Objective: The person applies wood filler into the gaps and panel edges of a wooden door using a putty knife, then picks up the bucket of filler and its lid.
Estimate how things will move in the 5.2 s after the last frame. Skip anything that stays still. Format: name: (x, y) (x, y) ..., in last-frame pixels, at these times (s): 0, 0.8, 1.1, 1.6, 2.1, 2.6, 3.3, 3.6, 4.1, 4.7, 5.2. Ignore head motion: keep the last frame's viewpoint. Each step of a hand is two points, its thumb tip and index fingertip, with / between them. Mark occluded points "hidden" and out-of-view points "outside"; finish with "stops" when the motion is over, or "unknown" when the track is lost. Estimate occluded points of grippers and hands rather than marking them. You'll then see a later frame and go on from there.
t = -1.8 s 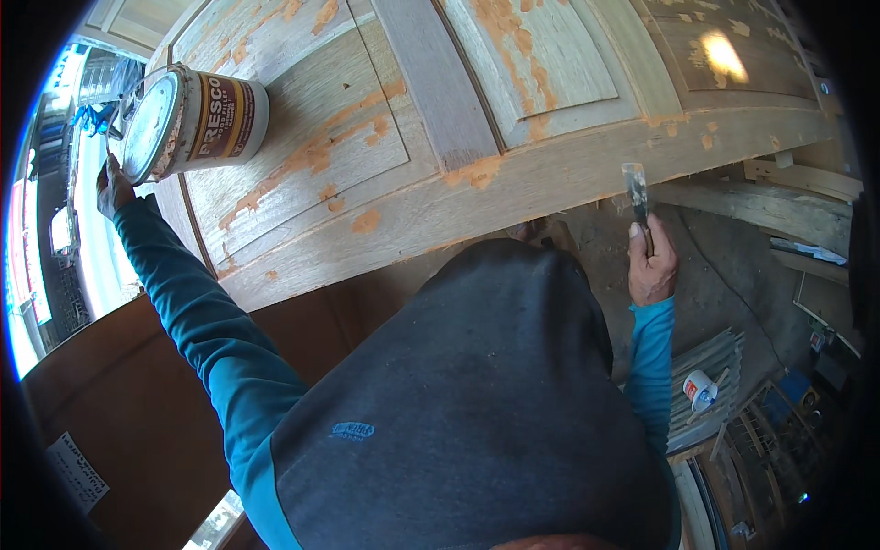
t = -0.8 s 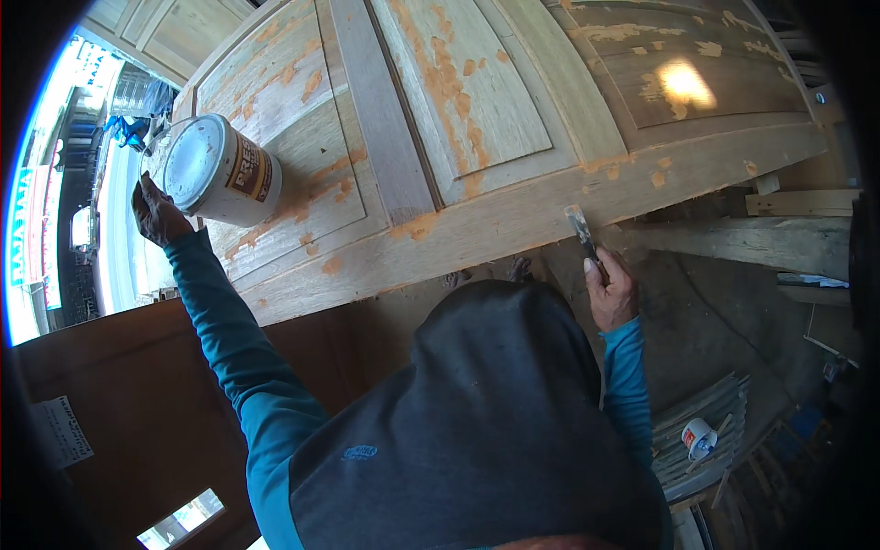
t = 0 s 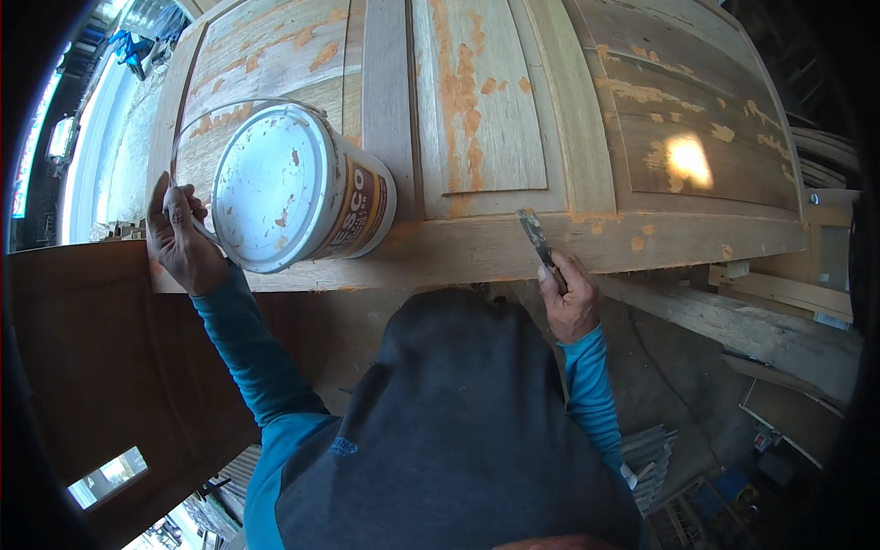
round white bucket lid: (271, 187) (223, 190) (213, 203) (231, 244) (266, 244) (267, 245) (260, 244) (217, 240) (164, 250) (255, 201) (234, 218)
metal putty knife with dark handle: (539, 243) (452, 193) (461, 162) (290, 179) hidden hidden (307, 174) (315, 151) (347, 127) (640, 96) (570, 98)
left hand: (169, 193)/(162, 180) (211, 252)/(223, 200) (170, 284)/(180, 263) (205, 315)/(209, 290) (234, 293)/(252, 273) (235, 292)/(252, 272) (226, 294)/(241, 271) (200, 308)/(204, 283) (178, 328)/(168, 302) (288, 273)/(261, 244) (225, 246)/(206, 237)
right hand: (544, 270)/(548, 250) (473, 221)/(469, 198) (486, 187)/(471, 166) (315, 155)/(311, 156) (329, 209)/(340, 206) (326, 211)/(328, 204) (318, 153)/(321, 152) (347, 149)/(336, 143) (399, 144)/(373, 135) (655, 125)/(636, 102) (599, 111)/(576, 94)

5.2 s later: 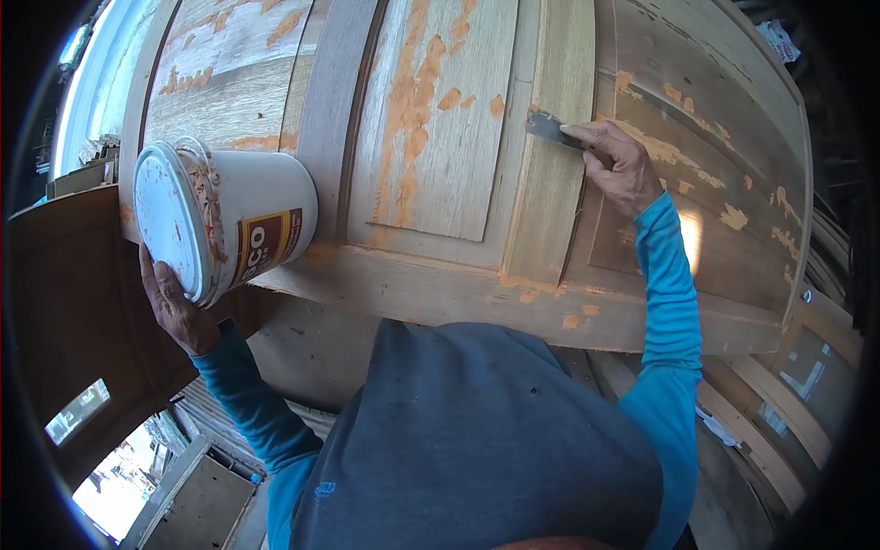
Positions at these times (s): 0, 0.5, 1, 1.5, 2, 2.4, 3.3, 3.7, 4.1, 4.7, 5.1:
metal putty knife with dark handle: (557, 131) (548, 120) (540, 102) (545, 90) (542, 107) (536, 135) (539, 122) (541, 162) (537, 198) (530, 203) (531, 221)
right hand: (590, 156)/(566, 129) (586, 140)/(559, 118) (582, 117)/(554, 97) (587, 106)/(560, 86) (589, 128)/(557, 107) (584, 155)/(548, 131) (578, 141)/(554, 123) (591, 181)/(557, 158) (574, 218)/(546, 198) (573, 224)/(544, 204) (574, 243)/(541, 221)

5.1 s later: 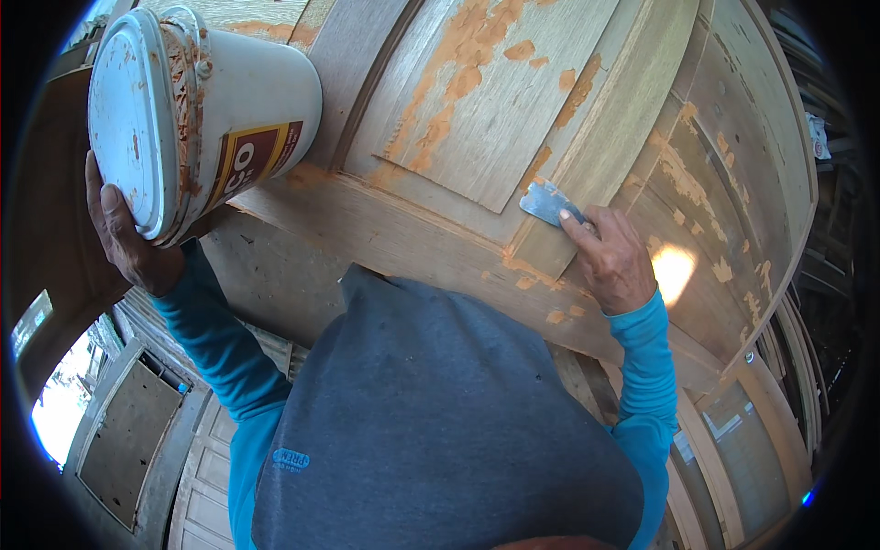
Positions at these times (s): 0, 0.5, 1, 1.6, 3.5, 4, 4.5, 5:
metal putty knife with dark handle: (553, 206) (565, 183) (589, 139) (605, 117) (657, 127) (613, 133) (594, 122) (609, 116)
left hand: (99, 194)/(100, 153) (98, 194)/(98, 153) (101, 195)/(101, 154) (100, 195)/(98, 155) (87, 192)/(67, 153) (180, 138)/(190, 42) (173, 177)/(144, 111) (193, 324)/(155, 231)
right hand: (587, 243)/(566, 213) (598, 221)/(581, 191) (621, 183)/(605, 147) (639, 156)/(622, 123) (651, 153)/(651, 132) (617, 170)/(616, 142) (618, 156)/(607, 131) (635, 153)/(626, 129)

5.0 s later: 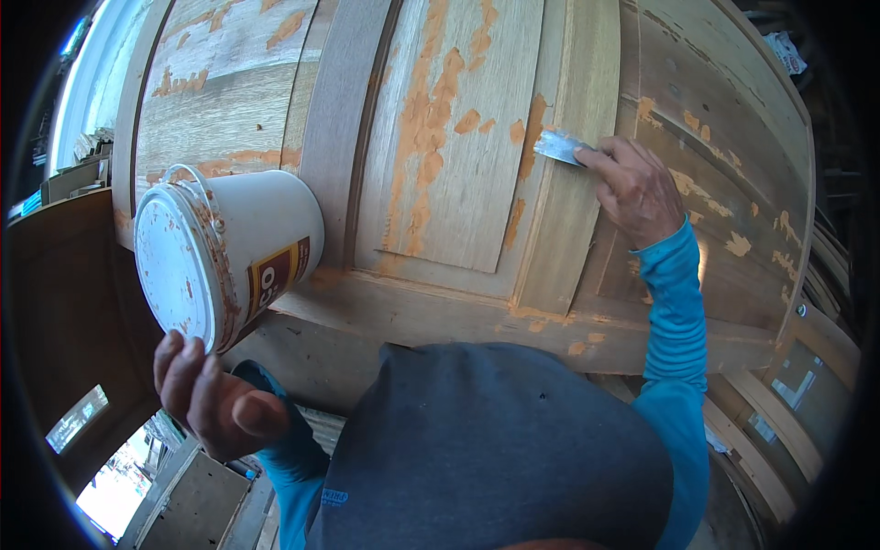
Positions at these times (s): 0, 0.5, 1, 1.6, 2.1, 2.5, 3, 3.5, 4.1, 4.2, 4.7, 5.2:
metal putty knife with dark handle: (565, 148) (522, 179) (522, 86) (518, 96) (521, 97) (523, 99) (510, 97) (528, 72) (603, 138) (594, 122) (569, 96) (563, 57)
left hand: (251, 400)/(215, 343) (531, 208)/(532, 181) (514, 100)/(517, 74) (501, 102)/(516, 78) (501, 104)/(519, 83) (502, 99)/(526, 89) (490, 89)/(505, 82) (515, 81)/(524, 55) (553, 243)/(554, 202) (501, 268)/(507, 233) (400, 300)/(400, 291) (404, 296)/(401, 289)
right hand: (601, 174)/(584, 154) (523, 226)/(505, 214) (563, 219)/(569, 192) (569, 219)/(573, 199) (568, 219)/(572, 199) (568, 218)/(572, 198) (565, 219)/(570, 197) (563, 221)/(569, 195) (613, 175)/(615, 132) (609, 153)/(607, 112) (594, 106)/(575, 83) (591, 74)/(578, 56)

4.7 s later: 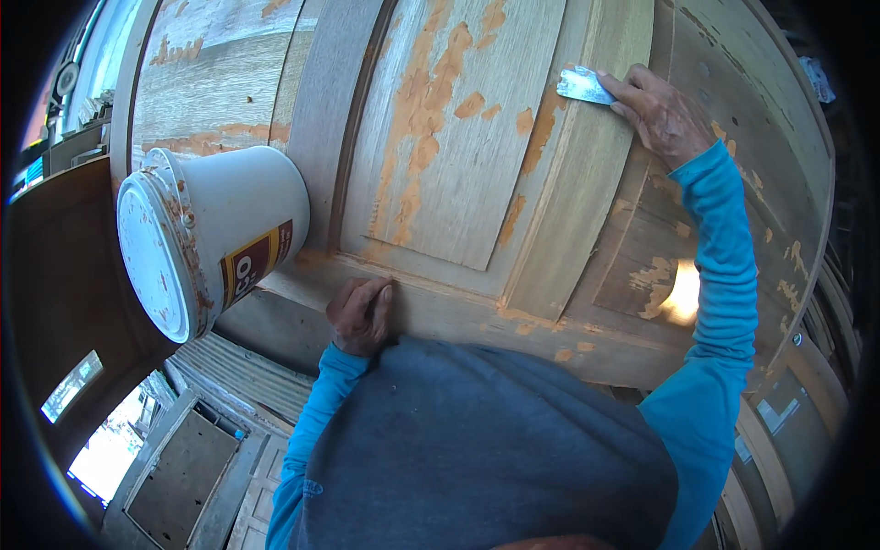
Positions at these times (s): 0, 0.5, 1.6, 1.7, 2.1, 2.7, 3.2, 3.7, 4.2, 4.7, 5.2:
metal putty knife with dark handle: (590, 87) (588, 44) (534, 27) (528, 35) (447, 239) (469, 325) (433, 350) (571, 346) (606, 256) (595, 264) (618, 332)
left hand: (386, 287)/(386, 278) (391, 282)/(388, 276) (397, 279)/(393, 273) (397, 279)/(394, 273) (392, 274)/(391, 267) (382, 279)/(385, 271) (380, 290)/(387, 283) (383, 296)/(387, 288) (373, 291)/(373, 287) (367, 292)/(361, 291) (376, 289)/(373, 283)
right hand: (616, 102)/(598, 73) (618, 67)/(605, 45) (573, 48)/(547, 27) (570, 54)/(545, 34) (486, 264)/(456, 228) (483, 357)/(480, 330) (446, 377)/(447, 354) (562, 350)/(574, 323) (621, 268)/(629, 209) (610, 277)/(621, 217) (607, 342)/(629, 309)

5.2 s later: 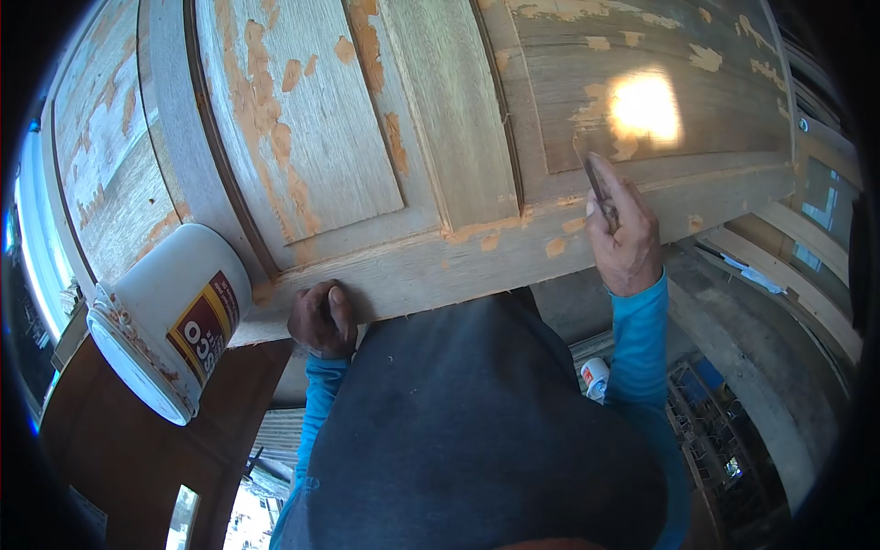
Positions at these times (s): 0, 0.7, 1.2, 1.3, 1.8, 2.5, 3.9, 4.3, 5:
metal putty knife with dark handle: (600, 190) (567, 301) (675, 261) (686, 253) (593, 102) (578, 103) (585, 105) (571, 86) (168, 282)
left hand: (335, 288)/(330, 284) (254, 317)/(252, 304) (283, 317)/(271, 311) (286, 323)/(272, 316) (278, 342)/(271, 335) (277, 331)/(267, 324) (295, 330)/(278, 322) (296, 342)/(276, 325) (193, 426)/(116, 384)
right hand: (595, 207)/(594, 158) (561, 310)/(573, 279) (663, 254)/(676, 236) (672, 249)/(684, 231) (598, 127)/(595, 53) (587, 125)/(586, 53) (599, 109)/(587, 47) (579, 108)/(577, 48) (207, 317)/(179, 285)

